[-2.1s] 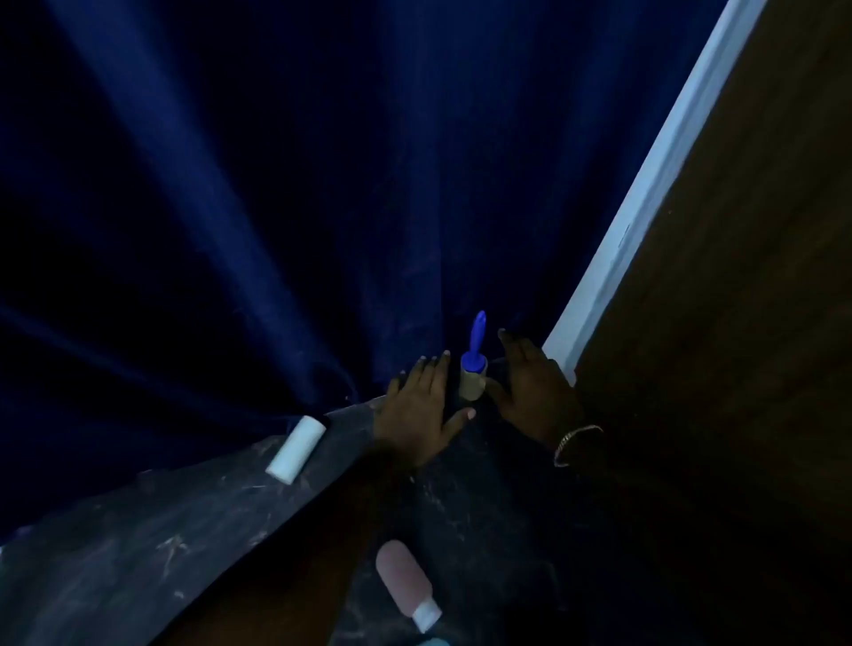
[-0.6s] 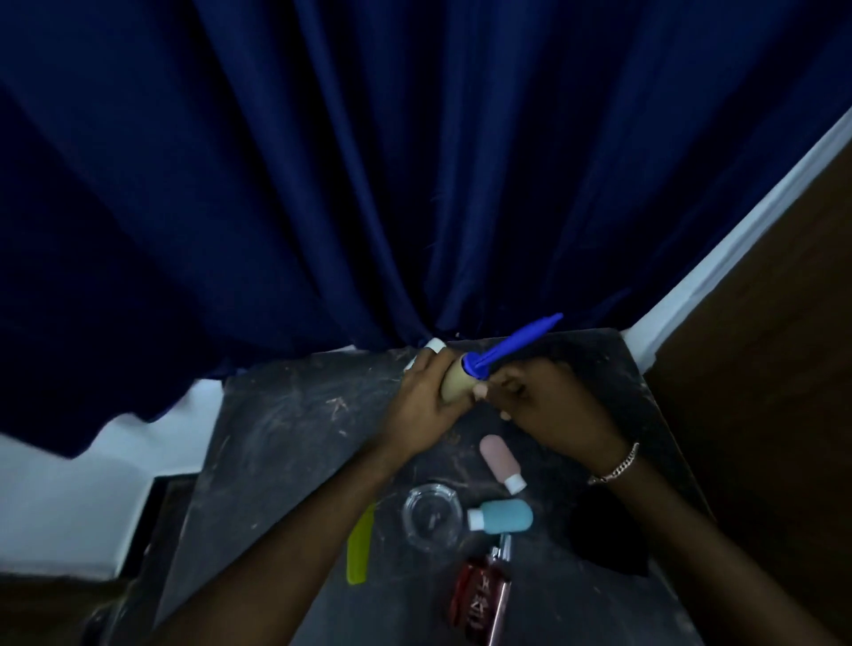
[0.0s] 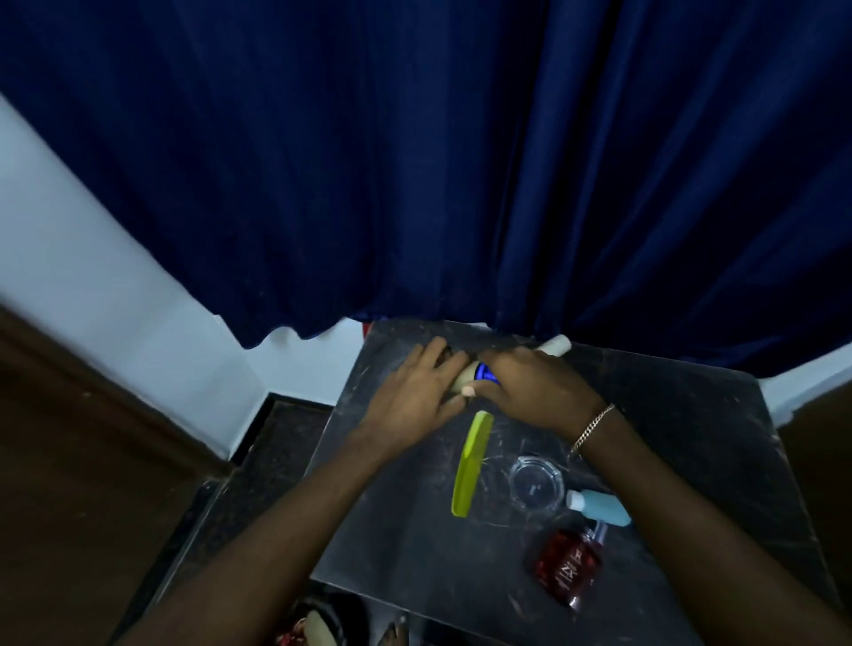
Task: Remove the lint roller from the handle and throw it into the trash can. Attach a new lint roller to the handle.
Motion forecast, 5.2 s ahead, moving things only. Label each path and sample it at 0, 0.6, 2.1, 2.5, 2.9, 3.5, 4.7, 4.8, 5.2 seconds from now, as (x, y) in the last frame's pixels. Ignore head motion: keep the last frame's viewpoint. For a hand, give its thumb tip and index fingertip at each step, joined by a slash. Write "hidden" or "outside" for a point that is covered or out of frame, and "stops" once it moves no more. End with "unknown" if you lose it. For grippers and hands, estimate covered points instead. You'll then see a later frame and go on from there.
blue lint roller handle: (490, 374) (341, 413) (263, 596) (281, 607) (255, 616) (182, 613) (528, 399) (553, 394) (628, 377)
brown cardboard lint roll: (465, 378) (283, 424) outside outside outside hidden hidden hidden hidden
left hand: (467, 396)/(465, 359) (287, 443)/(285, 410) outside outside outside outside (474, 424)/(458, 374) (502, 417)/(487, 368) (568, 391)/(548, 350)
right hand: (465, 384)/(485, 374) (339, 426)/(356, 412) (262, 601)/(279, 595) (280, 614)/(296, 602) (254, 625)/(273, 616) (185, 622)/(201, 618) (530, 415)/(530, 414) (557, 411)/(560, 409) (630, 393)/(633, 393)

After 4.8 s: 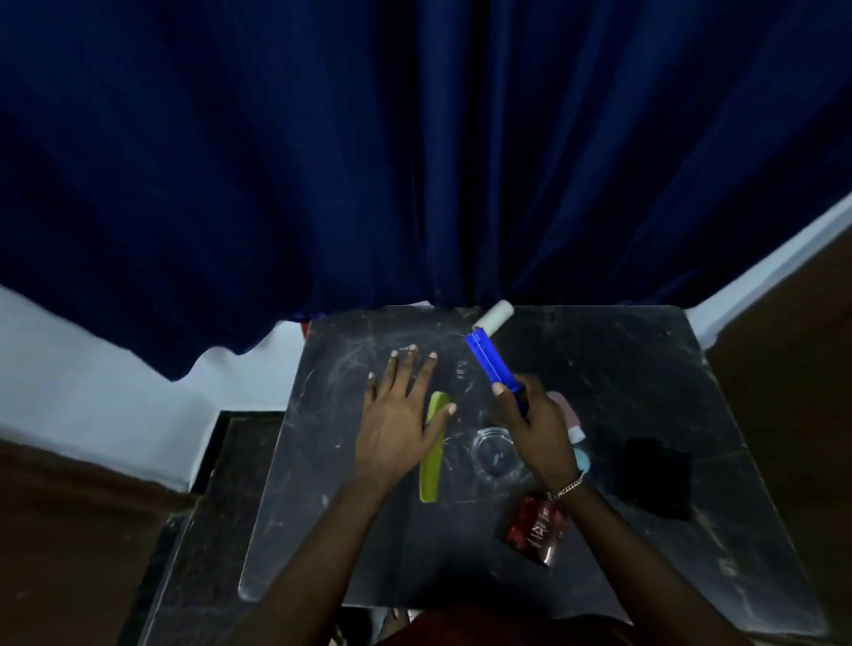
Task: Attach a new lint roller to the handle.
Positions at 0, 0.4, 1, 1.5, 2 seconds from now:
blue lint roller handle: (497, 369) (567, 336) (591, 329) (596, 336) (600, 410)
white lint roll: (494, 317) (494, 317) (504, 311) (511, 341) (515, 396)
left hand: (450, 401)/(428, 354) (514, 360)/(489, 321) (506, 334)/(494, 311) (507, 362)/(496, 333) (497, 423)/(508, 381)
right hand: (502, 385)/(506, 382) (570, 352)/(574, 351) (594, 339)/(598, 335) (601, 348)/(605, 346) (608, 427)/(609, 408)

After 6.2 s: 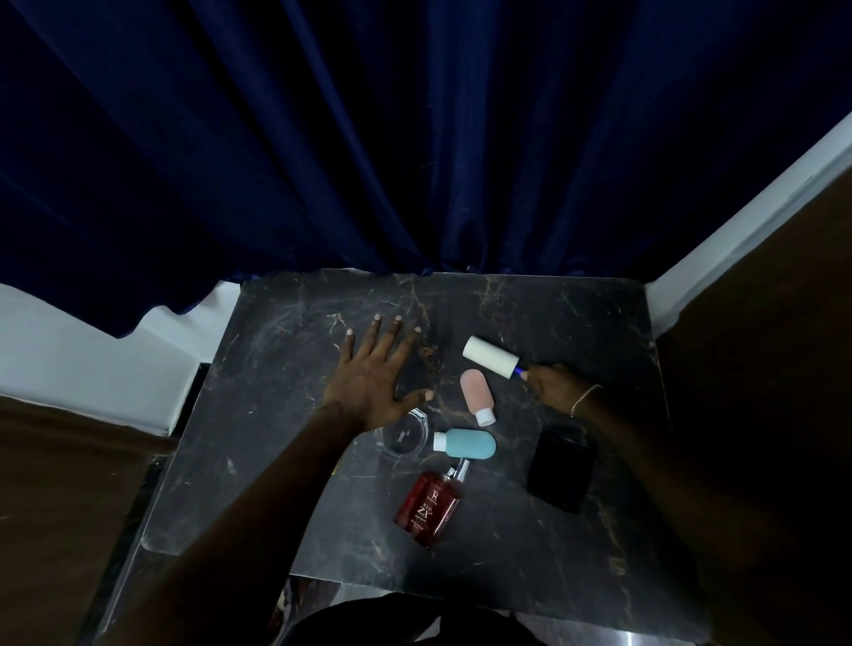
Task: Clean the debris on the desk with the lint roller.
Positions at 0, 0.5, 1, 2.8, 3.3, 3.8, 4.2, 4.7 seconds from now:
blue lint roller handle: (520, 373) (527, 360) (532, 347) (478, 344) (505, 337) (533, 331) (491, 352) (515, 323)
white lint roll: (490, 356) (501, 339) (513, 324) (458, 323) (489, 314) (520, 306) (466, 336) (494, 315)
left hand: (433, 389)/(411, 322) (429, 388)/(409, 323) (431, 390)/(410, 324) (402, 394)/(380, 330) unknown

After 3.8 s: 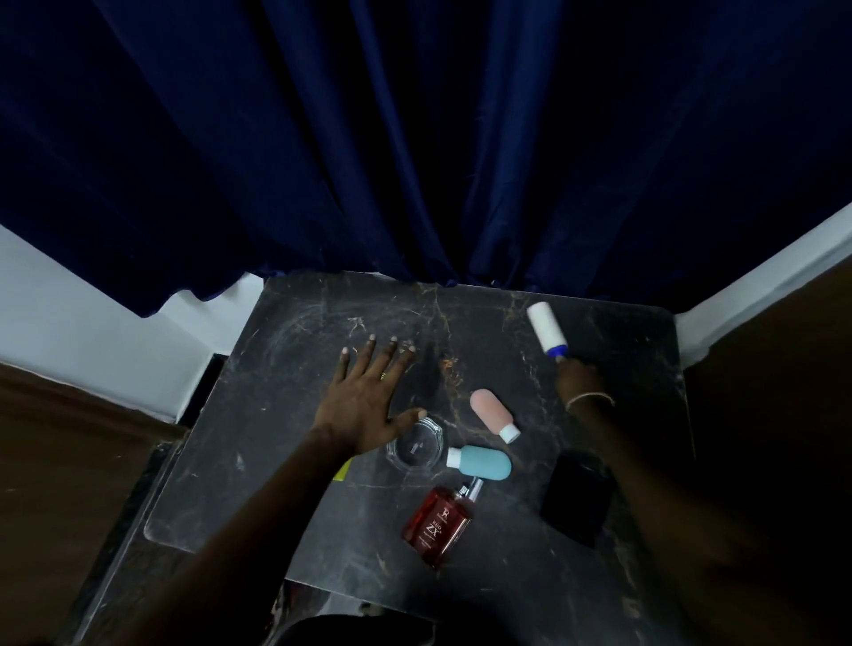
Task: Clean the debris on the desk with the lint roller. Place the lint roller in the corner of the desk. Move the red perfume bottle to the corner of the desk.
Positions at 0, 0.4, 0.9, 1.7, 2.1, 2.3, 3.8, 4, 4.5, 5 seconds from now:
blue lint roller handle: (559, 353) (514, 370) (542, 342) (651, 296) (650, 294) (648, 296) stops
white lint roll: (546, 326) (489, 352) (520, 332) (635, 308) (635, 307) (633, 311) (628, 323) stops
left hand: (426, 408)/(407, 344) (452, 410)/(440, 345) (508, 357)/(523, 314) (636, 322)/(636, 306) (634, 326)/(633, 305) (640, 334)/(632, 301) (460, 448)/(453, 385) (443, 497)/(429, 432) (437, 533)/(418, 492) (430, 552)/(420, 528)
right hand: (566, 363)/(569, 370) (522, 377)/(529, 384) (553, 347)/(561, 353) (657, 285)/(669, 275) (654, 285)/(667, 281) (651, 288)/(665, 282) (493, 441)/(534, 386) (468, 489)/(500, 437) (451, 552)/(470, 538) (444, 552)/(461, 536)

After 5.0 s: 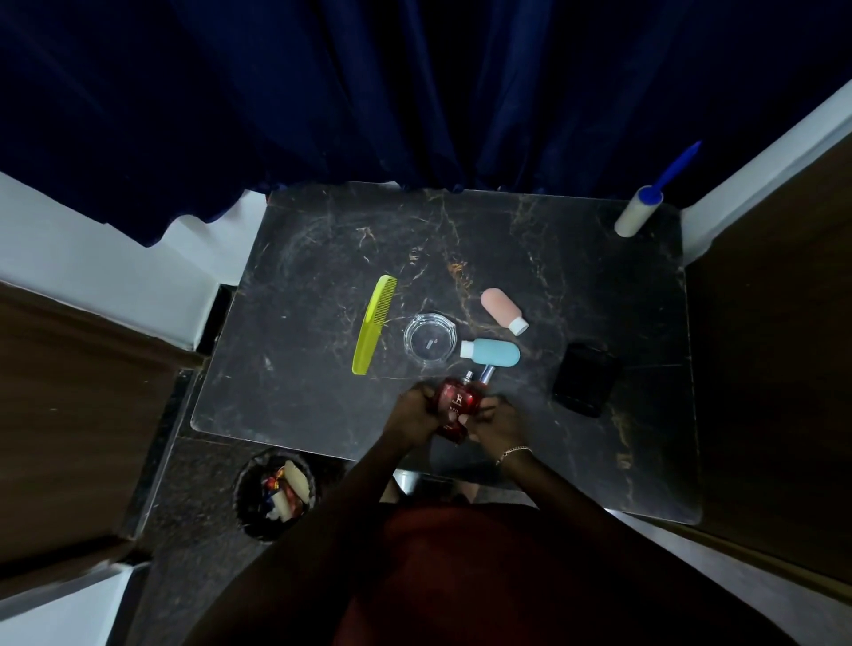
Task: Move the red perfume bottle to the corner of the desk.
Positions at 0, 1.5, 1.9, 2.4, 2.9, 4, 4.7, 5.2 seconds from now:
red perfume bottle: (457, 405) (405, 377) (400, 358) (405, 359) (415, 363) (270, 304) (289, 222) (294, 199)
silver perfume cap: (487, 374) (453, 318) (434, 297) (440, 277) (431, 288) (246, 247) (275, 187) (282, 175)
left hand: (449, 424)/(440, 407) (404, 373)/(399, 352) (401, 351)/(396, 331) (406, 352)/(401, 331) (420, 358)/(415, 337) (234, 281)/(241, 275) (270, 226)/(268, 205) (278, 215)/(276, 186)
right hand: (461, 423)/(476, 410) (448, 326)/(445, 320) (435, 289)/(426, 290) (442, 279)/(451, 278) (435, 285)/(428, 273) (252, 297)/(265, 281) (275, 228)/(281, 206) (291, 206)/(297, 187)

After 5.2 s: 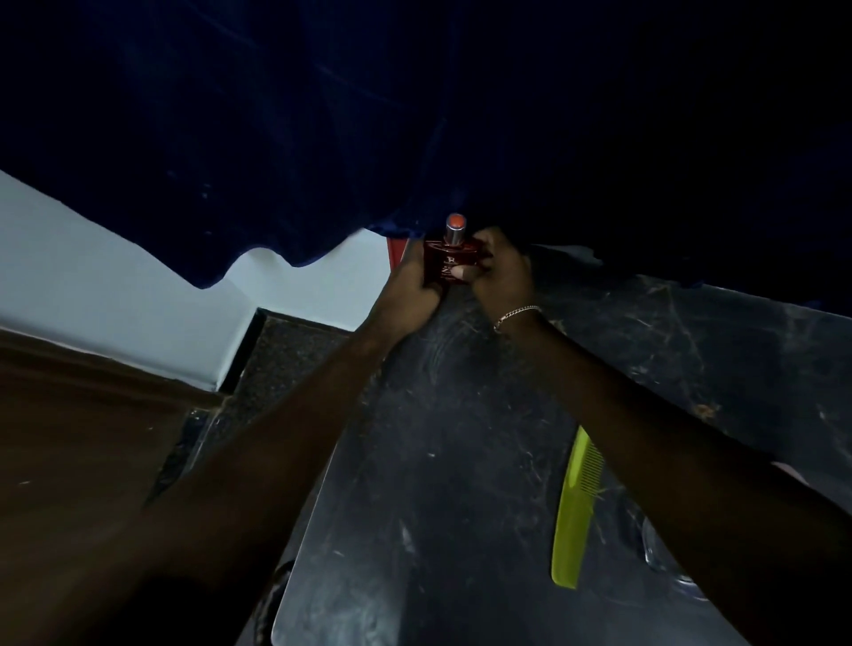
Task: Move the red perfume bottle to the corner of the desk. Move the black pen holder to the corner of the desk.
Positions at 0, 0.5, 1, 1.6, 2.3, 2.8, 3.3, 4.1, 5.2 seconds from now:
black pen holder: outside outside outside outside outside outside outside outside (437, 320)
left hand: (438, 288)/(436, 242) (439, 285)/(433, 235) (432, 330)/(414, 266) (596, 538)/(597, 440) outside outside outside outside (434, 361)/(414, 299)
right hand: (457, 276)/(470, 248) (455, 278)/(468, 248) (481, 324)/(526, 271) (654, 569)/(716, 482) outside outside outside outside (452, 363)/(461, 300)

